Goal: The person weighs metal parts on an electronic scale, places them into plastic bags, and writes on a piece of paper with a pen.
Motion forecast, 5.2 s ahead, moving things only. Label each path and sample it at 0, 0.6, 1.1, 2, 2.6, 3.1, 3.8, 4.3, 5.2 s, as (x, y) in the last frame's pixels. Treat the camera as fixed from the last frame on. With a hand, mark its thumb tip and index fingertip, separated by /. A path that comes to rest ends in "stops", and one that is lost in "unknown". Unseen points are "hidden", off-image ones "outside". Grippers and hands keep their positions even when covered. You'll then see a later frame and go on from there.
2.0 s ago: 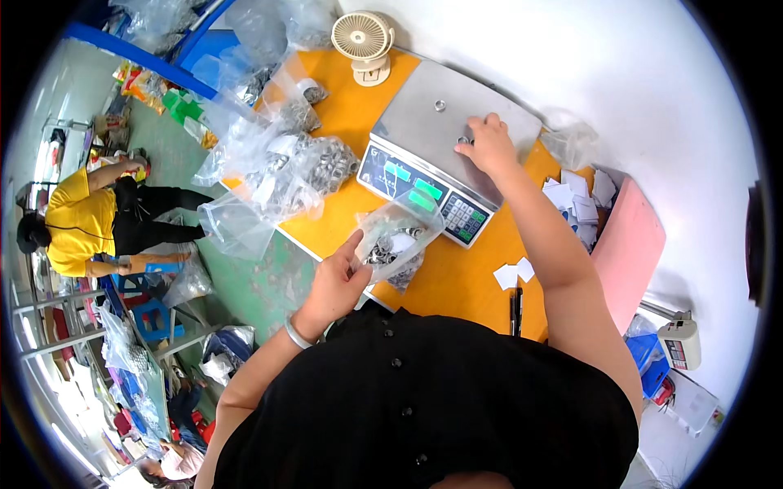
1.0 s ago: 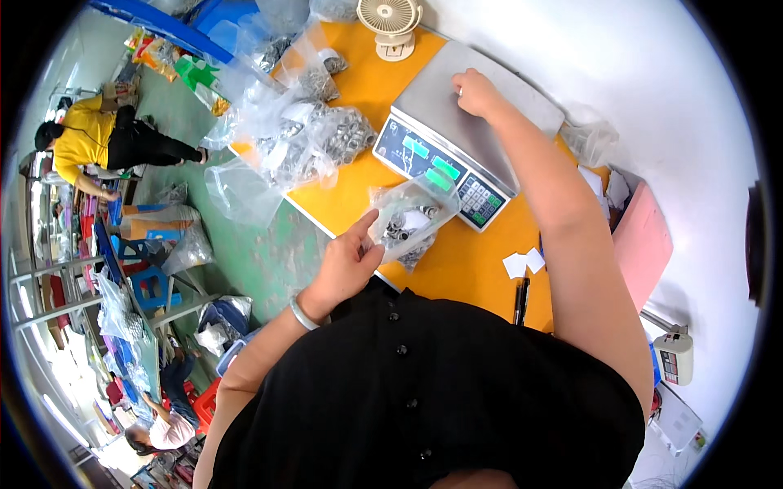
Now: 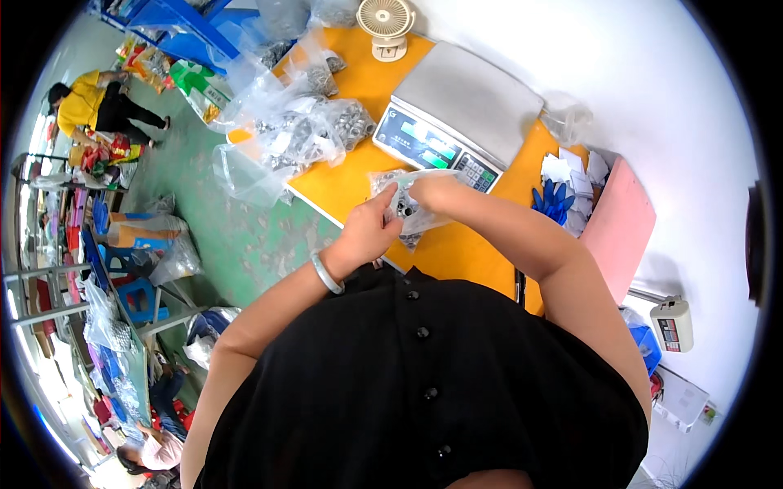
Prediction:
clear plastic bag of metal parts with white label: (410, 210) (412, 204) (413, 201) (443, 246) (525, 257) (519, 245) stops
clear plastic bag of metal rings: (347, 122) (347, 122) (347, 122) (347, 122) (347, 122) (347, 122) (339, 128) (335, 132) (368, 205)
left hand: (398, 220)/(393, 183) (404, 224)/(403, 186) (398, 218)/(400, 186) (419, 228)/(438, 223) (537, 243)/(548, 234) (366, 186)/(359, 193) (309, 134)/(301, 139) (304, 123)/(304, 132) (333, 185)/(331, 195)
right hand: (414, 193)/(420, 195) (429, 198)/(427, 196) (445, 191)/(447, 186) (477, 259)/(481, 269) (572, 269)/(561, 277) (578, 283)/(603, 281) (345, 177)/(340, 147) (341, 161)/(340, 148) (407, 245)/(403, 225)

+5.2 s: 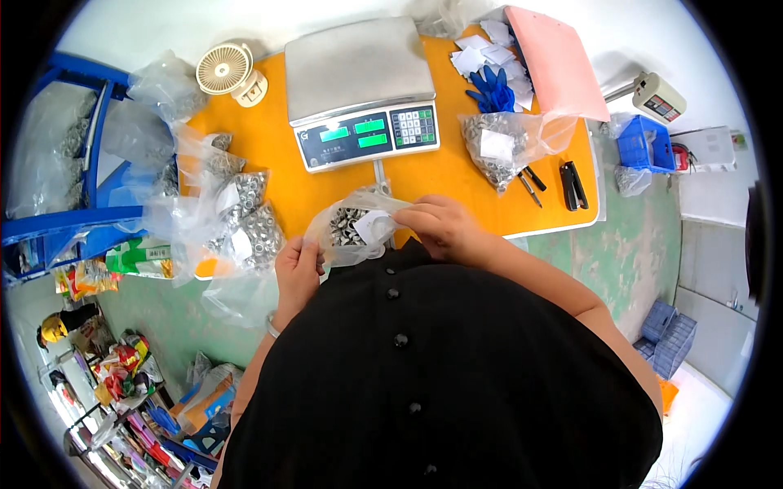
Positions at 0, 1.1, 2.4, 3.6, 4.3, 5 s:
right hand: (417, 231)/(400, 219) (435, 173)/(426, 142) (432, 169)/(421, 140) (437, 166)/(428, 141) stops

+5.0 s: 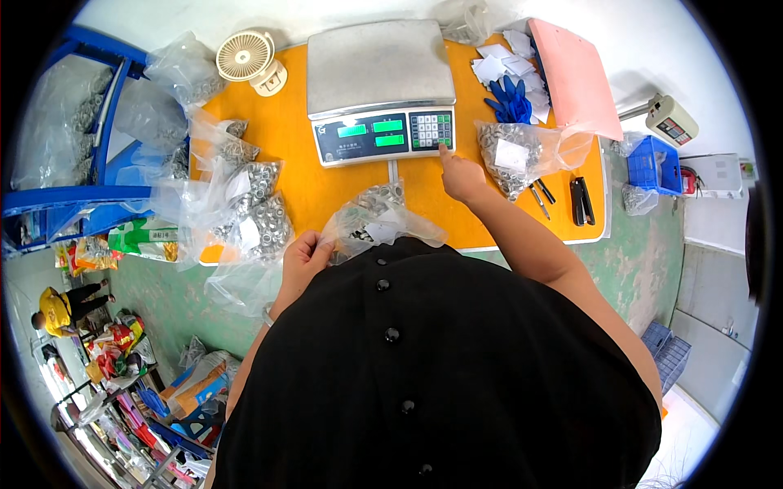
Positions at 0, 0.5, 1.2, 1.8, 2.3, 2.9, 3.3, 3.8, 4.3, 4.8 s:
clear plastic bag of metal rings: (373, 222) (373, 224) (363, 219) (369, 219) (358, 217) stops
left hand: (331, 239)/(333, 247) (331, 240)/(333, 247) (334, 226)/(336, 243) (336, 206)/(333, 222) (335, 218)/(330, 231) (329, 227)/(324, 236) (327, 225)/(322, 235) (333, 229)/(328, 238) (335, 232)/(331, 239) (339, 232)/(335, 237)
right hand: (450, 169)/(444, 146) (453, 171)/(446, 150) (375, 267)/(362, 265) (365, 227)/(368, 224) (345, 223)/(347, 212) (342, 215)/(345, 205) (360, 218)/(353, 213) (341, 217)/(346, 207) (347, 218)/(347, 209) (352, 218)/(354, 208)

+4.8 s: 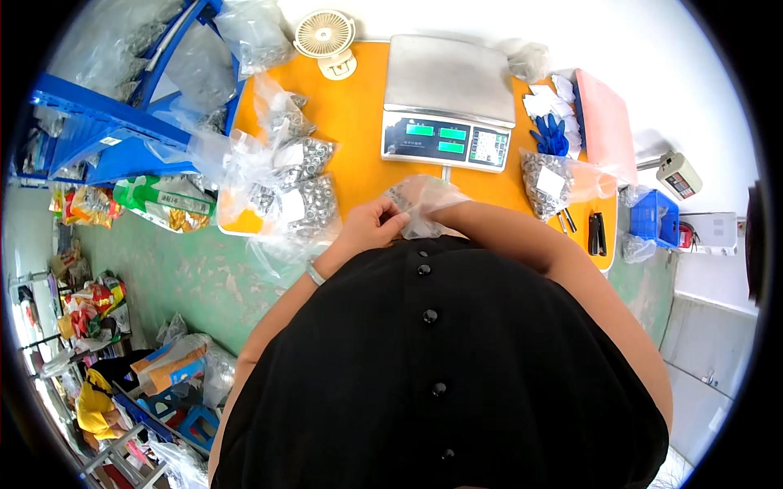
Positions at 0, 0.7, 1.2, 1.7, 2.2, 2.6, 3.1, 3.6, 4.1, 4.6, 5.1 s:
handful of metal rings: hidden (467, 215) (420, 182) (405, 166) (393, 150) (398, 146) (406, 155) (407, 157) (400, 150) (400, 152) (387, 153)
left hand: (407, 216)/(399, 221) (406, 174)/(413, 185) (406, 144)/(442, 150) (385, 134)/(430, 134) (375, 122)/(418, 112) (379, 121)/(422, 114) (383, 127)/(421, 116) (380, 129)/(421, 117) (374, 125)/(413, 109) (376, 124)/(417, 111) (365, 125)/(409, 107)
right hand: (405, 210)/(406, 203) (466, 222)/(457, 203) (418, 195)/(409, 171) (443, 185)/(429, 143) (448, 162)/(434, 133) (450, 149)/(434, 129) (432, 161)/(428, 144) (434, 157)/(424, 144) (474, 106)/(451, 112) (414, 173)/(393, 131) (416, 153)/(409, 136)

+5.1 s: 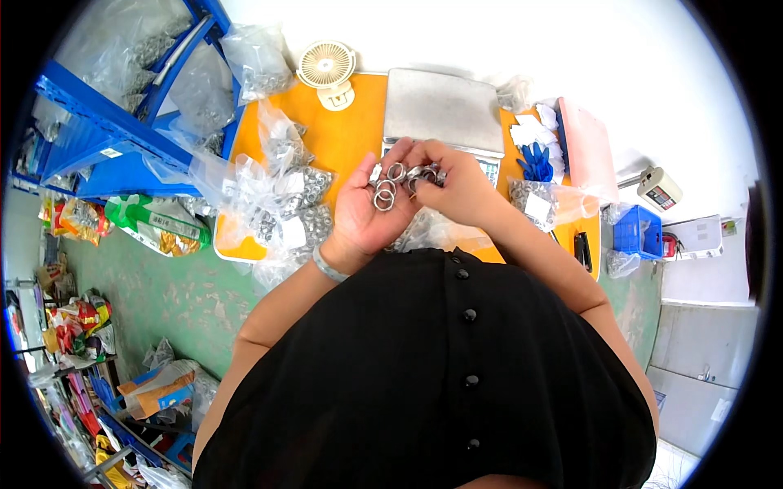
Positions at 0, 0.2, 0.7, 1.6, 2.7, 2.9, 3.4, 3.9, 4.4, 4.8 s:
handful of metal rings: (394, 183) (389, 185) (382, 195) (408, 116) (435, 114) (436, 114) (436, 105) stops
left hand: (372, 157)/(414, 141) (368, 157)/(410, 143) (368, 163)/(400, 162) (421, 114)/(422, 109) (448, 121)/(448, 101) (450, 122)/(448, 101) (449, 116)/(446, 91) (434, 233)/(433, 203) (430, 244)/(429, 218) (427, 245)/(425, 221)
right hand: (420, 183)/(414, 167) (422, 179)/(411, 164) (406, 196)/(381, 172) (481, 196)/(483, 187) (492, 210)/(493, 201) (491, 213)/(491, 205) (487, 217)/(486, 208) (467, 214)/(470, 184) (471, 215)/(467, 189) (473, 219)/(466, 195)

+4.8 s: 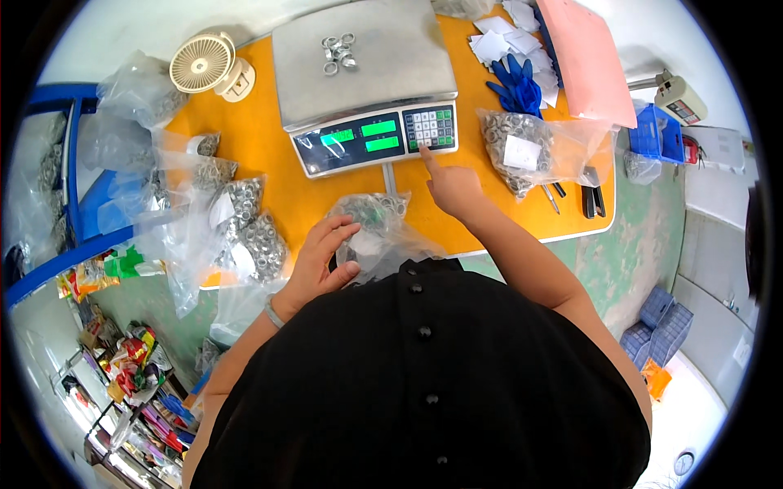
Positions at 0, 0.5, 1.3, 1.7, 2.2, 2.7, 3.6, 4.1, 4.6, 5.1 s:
clear plastic bag of metal rings: (372, 230) (372, 230) (372, 230) (372, 230) (374, 229) (375, 223) (376, 224) (376, 224) (362, 252) (349, 242)
left hand: (360, 269)/(357, 230) (359, 272)/(356, 233) (358, 277)/(354, 238) (358, 279)/(352, 239) (351, 294)/(346, 250) (348, 305)/(346, 259) (349, 304)/(346, 260) (356, 298)/(347, 250) (334, 247)/(329, 247) (319, 257)/(314, 261)
right hand: (439, 179)/(425, 148) (433, 182)/(424, 149) (454, 150)/(451, 117) (452, 150)/(451, 117) (442, 244)/(445, 233) (444, 238)/(434, 224) (445, 240)/(433, 221) (443, 238)/(435, 221) (401, 311)/(391, 303) (348, 240)/(351, 238)

